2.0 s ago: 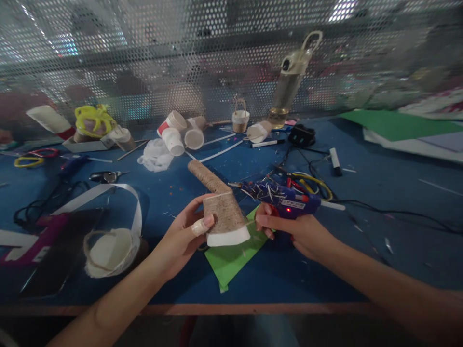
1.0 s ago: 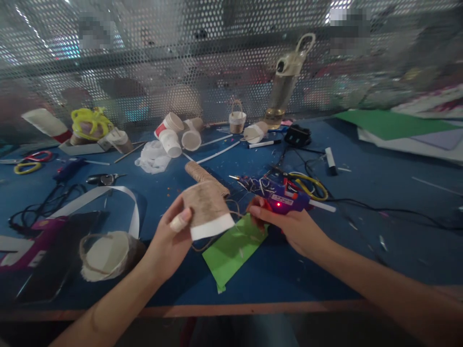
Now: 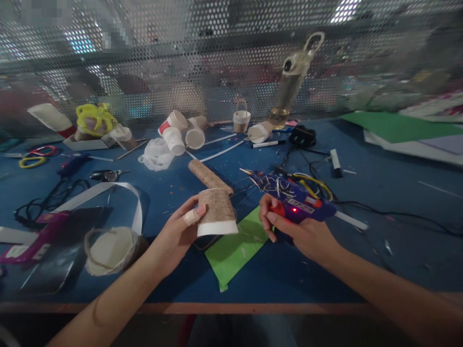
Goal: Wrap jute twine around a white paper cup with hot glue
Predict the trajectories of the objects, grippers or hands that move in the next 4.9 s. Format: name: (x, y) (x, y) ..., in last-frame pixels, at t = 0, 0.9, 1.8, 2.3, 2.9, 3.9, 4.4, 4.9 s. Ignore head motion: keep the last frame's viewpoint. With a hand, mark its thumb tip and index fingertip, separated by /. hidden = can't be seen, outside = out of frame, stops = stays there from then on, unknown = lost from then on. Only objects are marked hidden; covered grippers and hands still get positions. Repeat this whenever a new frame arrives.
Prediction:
twine-wrapped white paper cup: (216, 212) (211, 217) (212, 217) (212, 218) (212, 216) (207, 211) stops
blue hot glue gun: (293, 198) (301, 211) (302, 215) (289, 211) (290, 208) (284, 244) stops
left hand: (206, 205)/(211, 197) (202, 204)/(215, 195) (204, 203)/(217, 195) (205, 204)/(217, 196) (204, 202)/(217, 196) (194, 197)/(208, 192) (193, 198)/(206, 189) (194, 199)/(206, 187)
right hand: (263, 212)/(272, 211) (265, 221)/(279, 220) (272, 226)/(286, 231) (261, 223)/(274, 224) (262, 217)/(272, 225) (265, 245)/(283, 245) (266, 248)/(285, 246) (267, 250)/(286, 247)

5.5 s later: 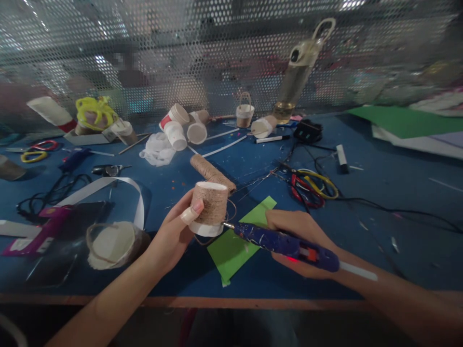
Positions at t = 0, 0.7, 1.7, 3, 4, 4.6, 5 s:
twine-wrapped white paper cup: (208, 209) (207, 207) (227, 220) (222, 215) (226, 219) (227, 220) (228, 222)
blue hot glue gun: (284, 244) (279, 235) (283, 226) (283, 206) (278, 206) stops
left hand: (202, 198)/(211, 185) (194, 196)/(208, 186) (215, 205)/(227, 193) (214, 204)/(221, 190) (216, 207)/(222, 192) (219, 212)/(222, 191) (218, 216)/(223, 193)
right hand: (269, 249)/(287, 244) (267, 239)/(283, 242) (257, 229)/(260, 219) (250, 225)/(258, 218) (250, 226)/(260, 218) (250, 225)/(256, 214) (254, 228)/(260, 213)

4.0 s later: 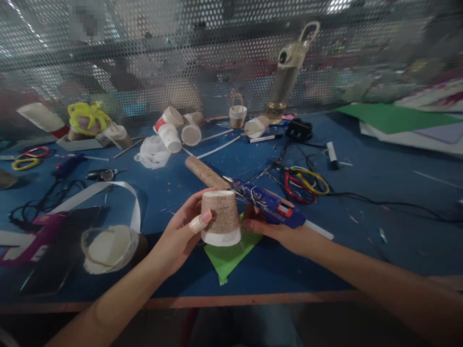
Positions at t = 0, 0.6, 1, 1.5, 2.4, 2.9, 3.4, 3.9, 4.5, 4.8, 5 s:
twine-wrapped white paper cup: (221, 218) (222, 219) (223, 221) (223, 222) (221, 223) (217, 219) (204, 214) (199, 213) stops
blue hot glue gun: (271, 203) (270, 205) (271, 205) (271, 206) (269, 204) (274, 203) (282, 226) (279, 242) (274, 249) (274, 247) (274, 244)
left hand: (211, 207)/(216, 192) (214, 211)/(217, 191) (213, 216)/(217, 193) (213, 215)/(218, 192) (214, 210)/(213, 199) (211, 212)/(210, 194) (190, 195)/(199, 187) (188, 196)/(193, 186) (192, 200)/(194, 187) (191, 200)/(192, 187) (184, 198)/(192, 186)
right hand: (244, 224)/(254, 216) (245, 223)/(251, 212) (249, 226)/(254, 211) (247, 228)/(252, 210) (240, 226)/(251, 216) (243, 215)/(254, 213) (256, 231)/(272, 235) (261, 245)/(279, 243) stops

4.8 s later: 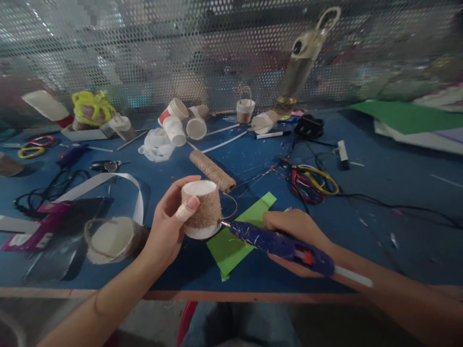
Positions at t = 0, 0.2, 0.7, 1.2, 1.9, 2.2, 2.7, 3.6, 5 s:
twine-wrapped white paper cup: (201, 209) (200, 210) (201, 211) (202, 211) (210, 213) (219, 217) (216, 214) (220, 216) (225, 222)
blue hot glue gun: (279, 246) (279, 243) (282, 245) (281, 246) (291, 212) (278, 209) (280, 209) (297, 202) (281, 200)
left hand: (195, 195)/(197, 182) (188, 192)/(196, 180) (188, 189)/(199, 180) (190, 191)/(201, 181) (195, 192)/(207, 183) (206, 199)/(216, 187) (202, 197)/(212, 185) (205, 194)/(217, 189) (211, 207)/(221, 193)
right hand: (266, 248)/(283, 241) (266, 247)/(285, 241) (268, 248)/(285, 242) (266, 248)/(285, 243) (257, 224)/(266, 217) (249, 228)/(252, 204) (248, 234)/(252, 212) (254, 218)/(275, 213) (252, 220)/(257, 209)

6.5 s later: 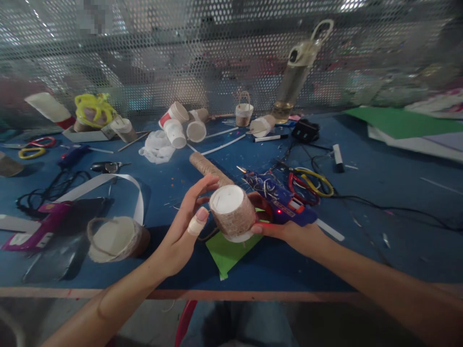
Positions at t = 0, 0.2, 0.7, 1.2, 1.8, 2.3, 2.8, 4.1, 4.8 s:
twine-wrapped white paper cup: (234, 213) (234, 213) (230, 214) (231, 217) (222, 212) (217, 213) (216, 213) (207, 206) (206, 206)
blue hot glue gun: (281, 198) (280, 198) (279, 202) (285, 205) (291, 198) (289, 200) (289, 206) (284, 246) (281, 247)
left hand: (204, 205)/(214, 177) (198, 206)/(215, 178) (232, 240)/(219, 185) (229, 237)/(220, 196) (211, 209)/(214, 181) (209, 196)/(220, 189) (208, 196)/(218, 187) (204, 201)/(202, 177) (211, 204)/(201, 181)
right hand: (249, 229)/(251, 199) (249, 228)/(252, 199) (247, 233)/(249, 200) (251, 239)/(252, 200) (255, 211)/(265, 214) (251, 220)/(270, 215) (255, 220)/(269, 218) (266, 243)/(282, 240) (264, 242)/(281, 241)

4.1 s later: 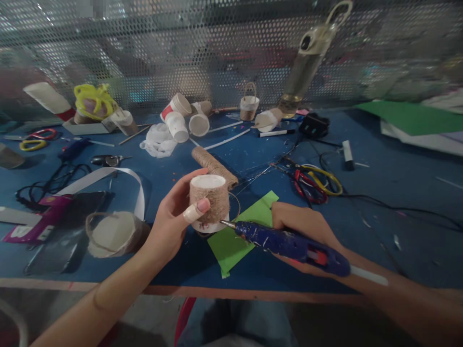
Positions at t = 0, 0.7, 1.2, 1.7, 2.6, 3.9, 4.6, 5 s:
twine-wrapped white paper cup: (210, 202) (209, 203) (207, 201) (207, 202) (207, 203) (222, 207) stops
blue hot glue gun: (289, 246) (286, 246) (285, 242) (287, 240) (289, 236) (285, 210) (301, 199) (292, 195)
left hand: (207, 198)/(205, 173) (213, 201)/(204, 176) (207, 196)/(203, 175) (206, 195)/(206, 174) (200, 189)/(208, 174) (214, 191)/(224, 183) (219, 197)/(217, 183) (216, 195)/(218, 183)
right hand: (271, 242)/(288, 240) (268, 241)/(286, 241) (269, 237)/(287, 239) (267, 238)/(288, 240) (270, 236)/(290, 239) (252, 221)/(256, 210) (258, 215)/(270, 214) (254, 214)/(261, 216)

